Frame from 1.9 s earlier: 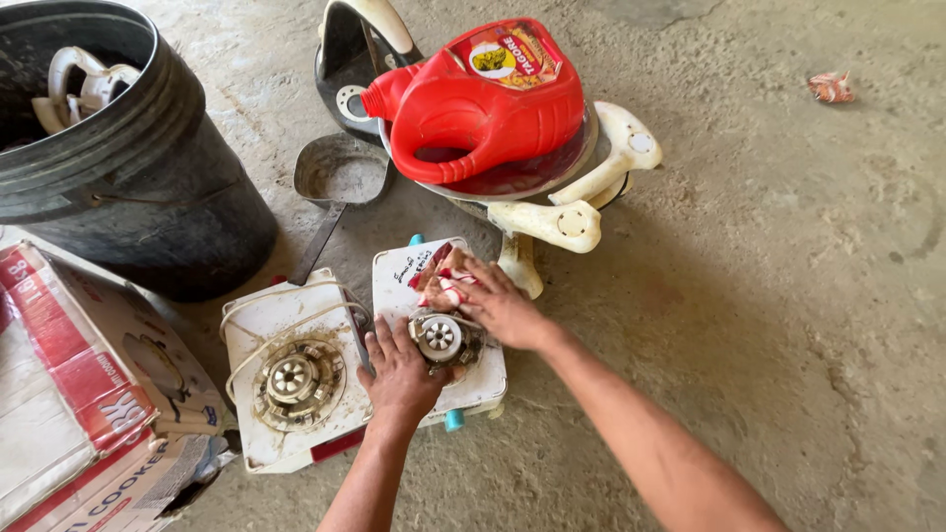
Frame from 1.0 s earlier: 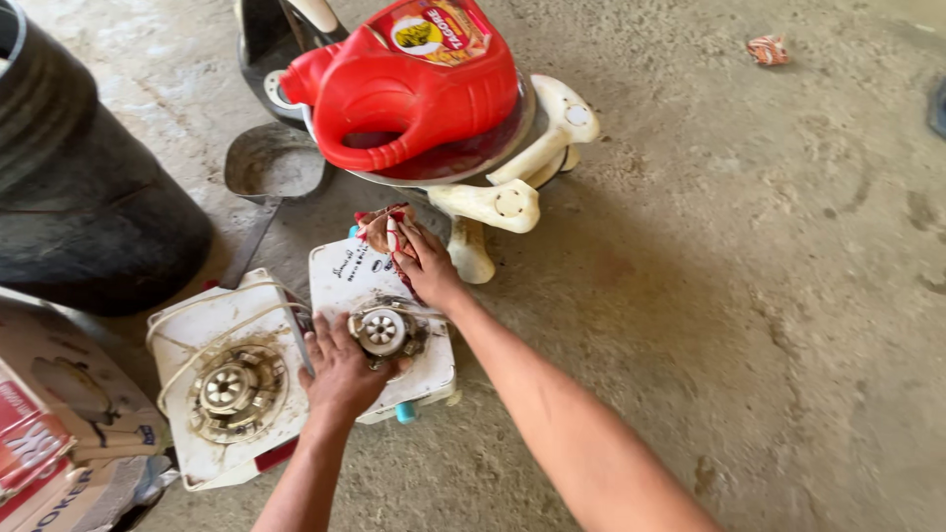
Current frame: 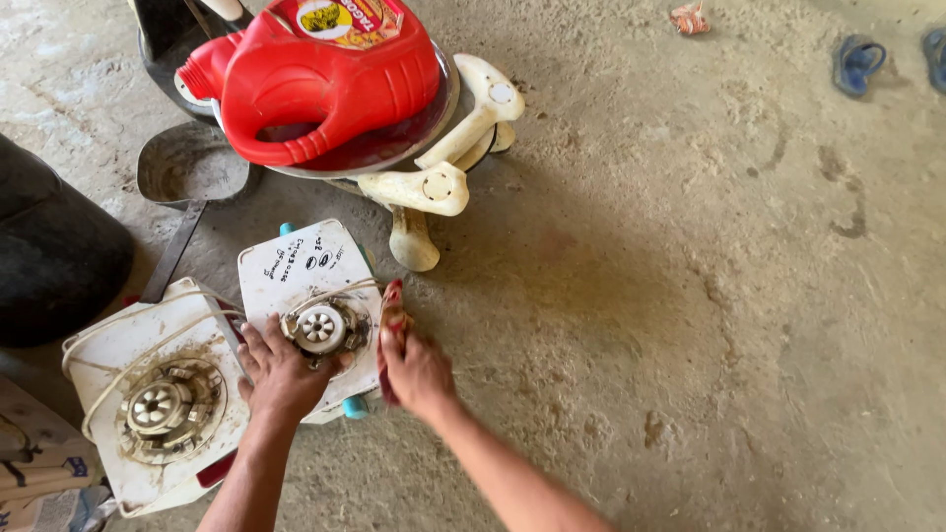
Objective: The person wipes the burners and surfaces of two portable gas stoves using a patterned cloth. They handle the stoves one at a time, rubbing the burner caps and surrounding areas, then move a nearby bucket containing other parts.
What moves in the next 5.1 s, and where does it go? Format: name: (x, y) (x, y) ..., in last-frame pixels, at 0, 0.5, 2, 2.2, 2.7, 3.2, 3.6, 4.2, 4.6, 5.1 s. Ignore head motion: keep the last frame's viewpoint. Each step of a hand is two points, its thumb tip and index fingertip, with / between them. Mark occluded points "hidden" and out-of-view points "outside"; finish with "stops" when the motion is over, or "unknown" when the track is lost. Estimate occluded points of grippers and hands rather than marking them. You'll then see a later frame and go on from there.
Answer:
red patterned cloth: (392, 318) (392, 324) (357, 309) (367, 337) (353, 311) (350, 309) (351, 308) (347, 307) (368, 340) (286, 251)
right hand: (389, 328)/(404, 338) (382, 332)/(400, 317) (362, 351)/(364, 306) (380, 389)/(374, 342) (366, 348)/(361, 305) (360, 348)/(356, 303) (364, 343)/(357, 302) (369, 337)/(354, 296) (398, 369)/(372, 335) (301, 260)/(289, 224)

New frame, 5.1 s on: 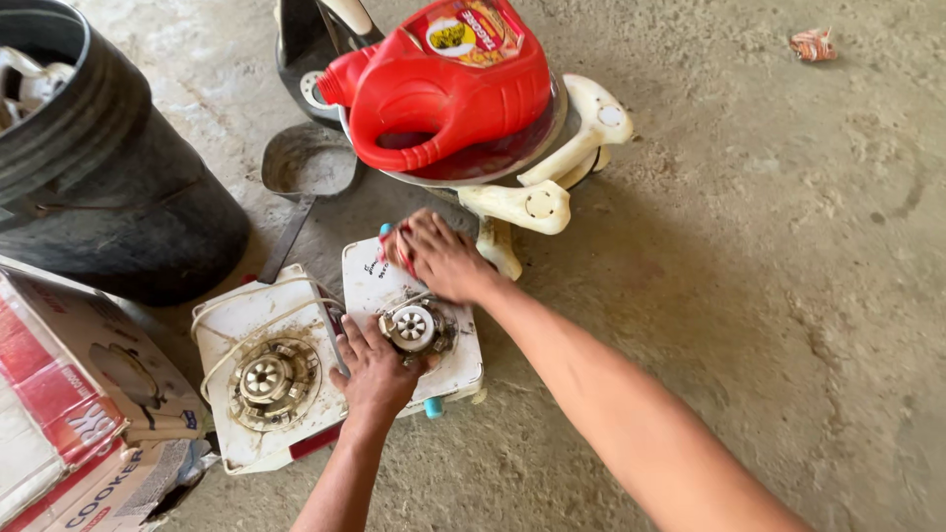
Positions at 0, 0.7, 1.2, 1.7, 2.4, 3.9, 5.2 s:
red patterned cloth: (399, 245) (360, 270) (432, 299) (449, 273) (385, 319) (352, 289) (344, 309)
white stove-like appliance with teal knob and feet: (411, 322) (417, 322) (409, 310) (419, 296) (437, 321) stops
left hand: (434, 359)/(364, 316) (438, 358)/(368, 306) (426, 350)/(377, 301) (386, 354)/(367, 315) (345, 332)/(366, 326) (311, 201)/(256, 206) (267, 271)/(256, 281)
right hand: (411, 255)/(404, 220) (367, 288)/(347, 268) (431, 325)/(429, 293) (469, 294)/(468, 273) (401, 326)/(404, 326) (405, 300)/(409, 258) (385, 307)/(373, 280)

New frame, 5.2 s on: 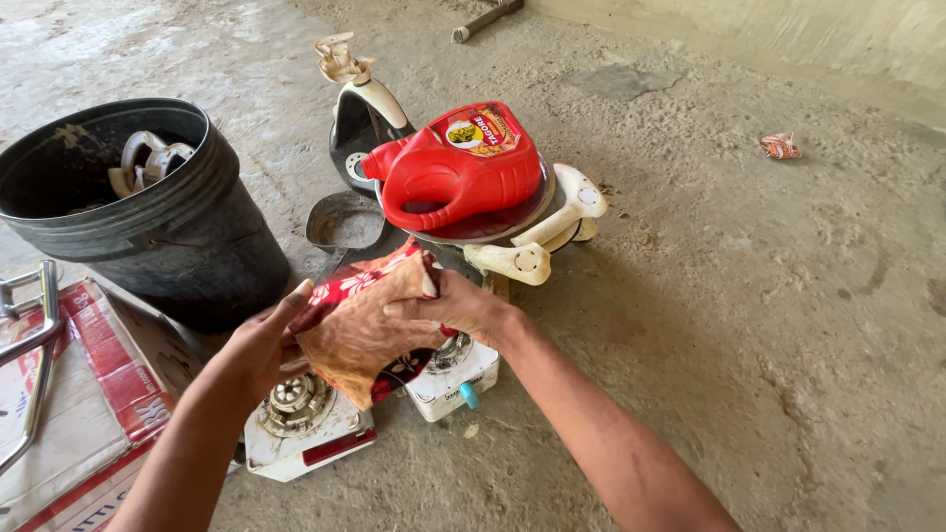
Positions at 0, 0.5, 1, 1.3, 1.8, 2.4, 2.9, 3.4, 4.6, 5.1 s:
red patterned cloth: (364, 322) (377, 323) (402, 288) (401, 287) (423, 273) (411, 284) (421, 277) (419, 280) (412, 286) (422, 275)
white stove-like appliance with teal knob and feet: (448, 359) (448, 359) (448, 359) (448, 359) (448, 359) (430, 336) (431, 317) (431, 310) (429, 306) (447, 294)
left hand: (311, 289)/(299, 302) (382, 345)/(379, 333) (396, 344)/(380, 307) (385, 320)/(383, 291) (392, 316)/(366, 290) (391, 319)/(375, 293) (407, 302)/(402, 294) (421, 307)/(421, 278) (409, 316)/(417, 285) (442, 309)/(456, 278)
right hand: (392, 316)/(387, 300) (376, 282)/(381, 253) (382, 287)/(374, 324) (418, 279)/(410, 288) (388, 309)/(401, 274) (385, 327)/(383, 295) (431, 310)/(435, 283) (434, 307)/(440, 274) (440, 304)/(444, 269) (443, 301)/(439, 268)

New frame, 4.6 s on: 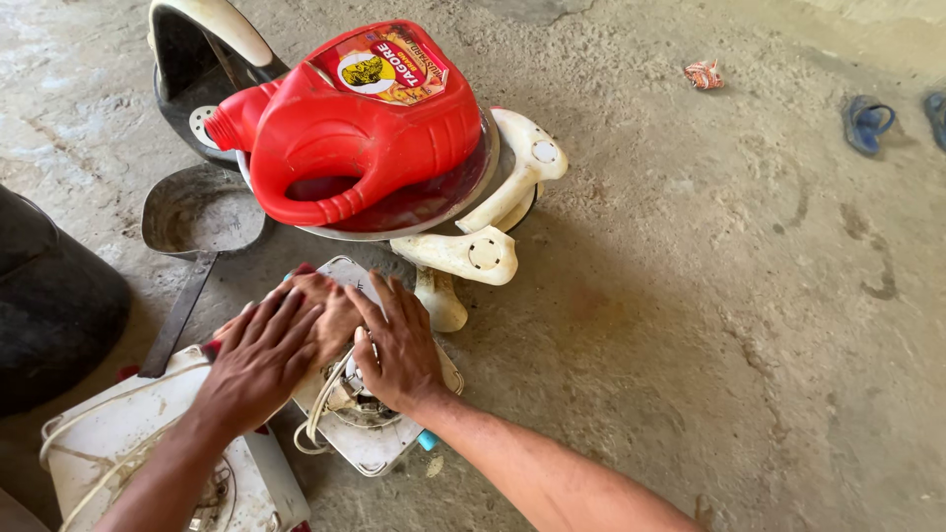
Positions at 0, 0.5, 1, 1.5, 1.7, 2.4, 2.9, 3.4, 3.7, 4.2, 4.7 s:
red patterned cloth: (313, 307) (326, 288) (369, 269) (309, 292) (302, 276) (291, 312) (293, 322) (292, 326) (288, 313) stops
left hand: (316, 350)/(321, 304) (362, 329)/(375, 285) (374, 320)/(387, 278) (314, 324)/(303, 286) (313, 305)/(292, 271) (308, 348)/(273, 314) (305, 358)/(274, 325) (302, 364)/(272, 327) (297, 340)/(265, 306) (301, 339)/(263, 306) (308, 335)/(271, 299)
right hand: (362, 333)/(359, 281) (367, 330)/(355, 284) (365, 334)/(354, 286) (356, 333)/(347, 281) (354, 336)/(344, 286) (351, 334)/(349, 285) (347, 332)/(349, 287) (343, 338)/(345, 289) stops

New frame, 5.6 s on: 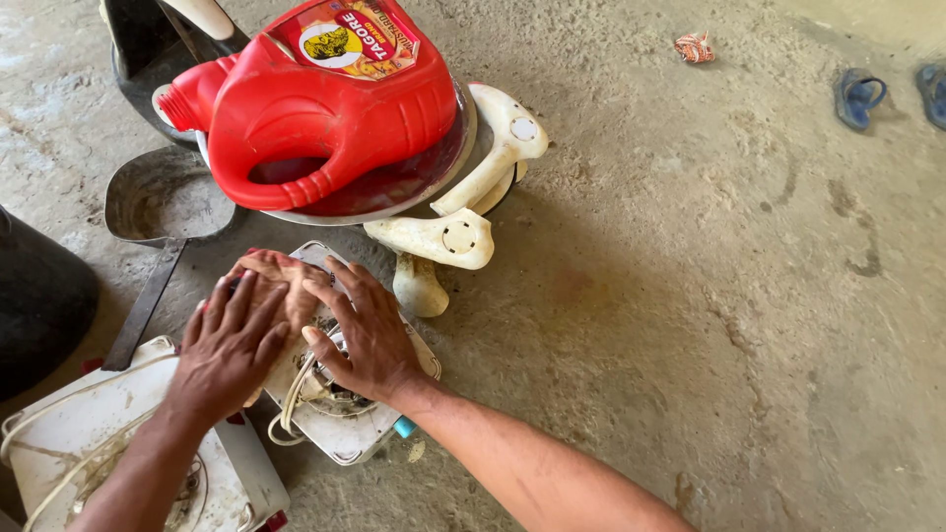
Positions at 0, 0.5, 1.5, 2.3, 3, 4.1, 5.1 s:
red patterned cloth: (281, 288) (315, 263) (225, 384) (382, 308) (389, 315) (379, 320) (360, 358)
white stove-like appliance with teal knob and feet: (330, 359) (326, 363) (297, 373) (319, 354) (303, 372) (316, 372) (310, 383)
left hand: (290, 324)/(286, 280) (333, 327)/(345, 272) (203, 363)/(206, 357) (399, 362)/(358, 321) (321, 379)/(281, 373) (276, 387)/(256, 378) (290, 415)/(261, 382)
right hand: (308, 335)/(314, 280) (310, 332)/(313, 279) (303, 364)/(301, 313) (413, 322)/(418, 277) (405, 321)/(389, 324) (399, 335)/(405, 324) (373, 381)/(384, 328)

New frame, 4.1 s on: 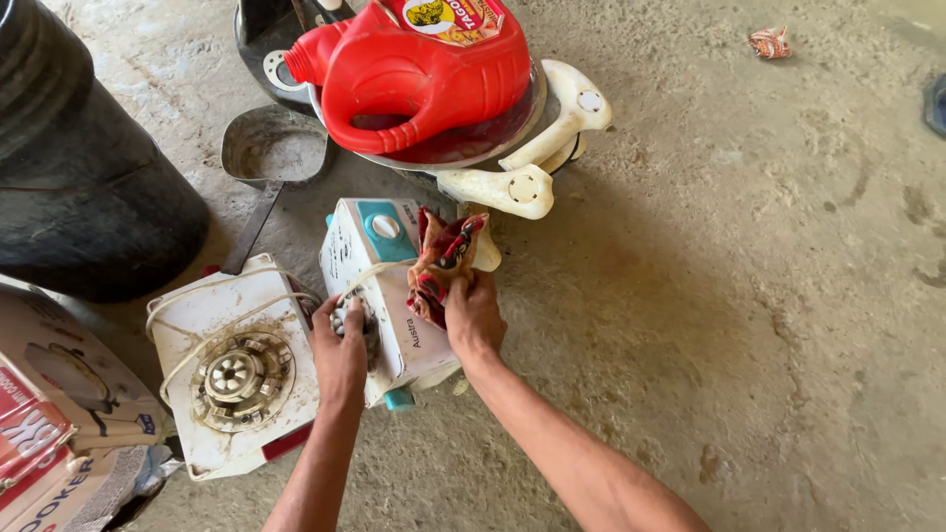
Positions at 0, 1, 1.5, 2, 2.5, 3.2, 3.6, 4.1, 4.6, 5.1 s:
red patterned cloth: (443, 263) (426, 289) (425, 286) (431, 283) (388, 307) (406, 305) (426, 259) (359, 241) (348, 238) (350, 236)
white stove-like appliance with teal knob and feet: (387, 300) (384, 305) (390, 303) (390, 300) (387, 298) (388, 290) (393, 310) (400, 319) (392, 317) (390, 316)
left hand: (356, 305)/(339, 299) (366, 329)/(343, 302) (360, 320)/(338, 304) (359, 333)/(354, 313) (339, 338)/(338, 318) (373, 319)/(354, 287) (390, 299)/(330, 291) stops
right hand: (460, 276)/(465, 271) (436, 309)/(449, 267) (433, 311)/(445, 268) (439, 310)/(448, 266) (381, 339)/(395, 282) (397, 349)/(413, 297) (443, 274)/(447, 244) (350, 254)/(350, 216) (338, 226)/(354, 196) (339, 234)/(359, 199)

